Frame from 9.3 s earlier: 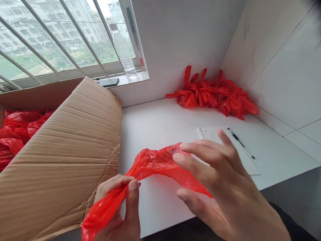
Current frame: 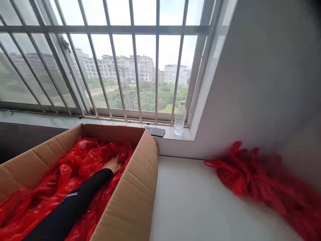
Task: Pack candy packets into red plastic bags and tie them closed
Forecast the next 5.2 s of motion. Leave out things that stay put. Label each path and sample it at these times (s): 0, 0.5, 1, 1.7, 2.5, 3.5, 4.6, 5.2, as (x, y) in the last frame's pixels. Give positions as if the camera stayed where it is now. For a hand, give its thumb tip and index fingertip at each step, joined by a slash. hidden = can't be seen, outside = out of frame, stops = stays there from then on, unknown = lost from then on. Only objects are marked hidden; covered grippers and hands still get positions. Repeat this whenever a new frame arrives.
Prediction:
red plastic bag of candy: (232, 178) (232, 164) (223, 187) outside (220, 239) (224, 235) (220, 237) (221, 240)

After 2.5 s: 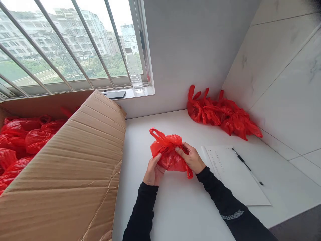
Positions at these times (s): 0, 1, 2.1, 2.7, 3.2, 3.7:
left hand: (161, 153)/(166, 148) (163, 154)/(164, 147) (168, 155)/(165, 147) (164, 153)/(161, 146) stops
right hand: (176, 148)/(175, 149) (182, 144)/(179, 142) (176, 152)/(174, 146) (179, 148)/(178, 145) (179, 147)/(177, 154) (177, 150)/(176, 155)

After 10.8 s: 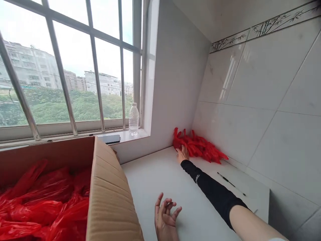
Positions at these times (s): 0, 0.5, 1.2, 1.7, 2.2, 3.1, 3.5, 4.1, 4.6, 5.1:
red plastic bag of candy: (179, 142) (182, 147) (191, 188) (192, 185) (188, 186) (195, 188) (196, 191) (196, 187) (195, 186) (193, 187)
left hand: (165, 202)/(161, 195) (167, 200)/(162, 194) (186, 195)/(177, 189) (194, 194)/(179, 186) (184, 193)/(173, 185) (193, 192)/(180, 184) (189, 192)/(180, 186) (199, 196)/(183, 183) (197, 194)/(181, 184) (193, 192)/(181, 186)
right hand: (176, 155)/(176, 150) (181, 156)/(181, 151) (201, 179)/(200, 179) (200, 180)/(196, 176) (197, 187)/(190, 174) (200, 188)/(197, 186) (201, 189)/(197, 187) (201, 182)/(194, 180) (200, 182)/(194, 180) (203, 199)/(192, 184)

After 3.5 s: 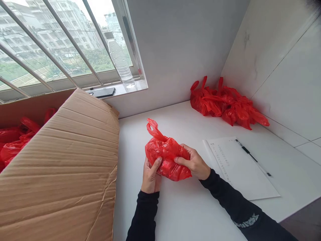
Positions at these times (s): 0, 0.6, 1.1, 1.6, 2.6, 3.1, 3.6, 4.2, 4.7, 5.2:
red plastic bag of candy: (168, 159) (171, 154) (170, 153) (165, 154) (171, 153) (172, 152) (169, 152) (172, 153) (171, 155) (171, 157)
left hand: (160, 156)/(158, 148) (170, 164)/(161, 146) (167, 161)/(159, 146) (163, 159)/(157, 148) (169, 162)/(160, 144) (170, 162)/(161, 145) (170, 161)/(163, 145) (167, 159)/(160, 145) (166, 158)/(164, 148) (165, 158)/(165, 151)
right hand: (175, 158)/(174, 154) (178, 151)/(176, 145) (177, 151)/(175, 145) (172, 169)/(170, 149) (176, 155)/(173, 149) (176, 155)/(175, 149) (173, 160)/(171, 152) (175, 156)/(173, 148) (172, 160)/(172, 149) (172, 161)/(172, 148)

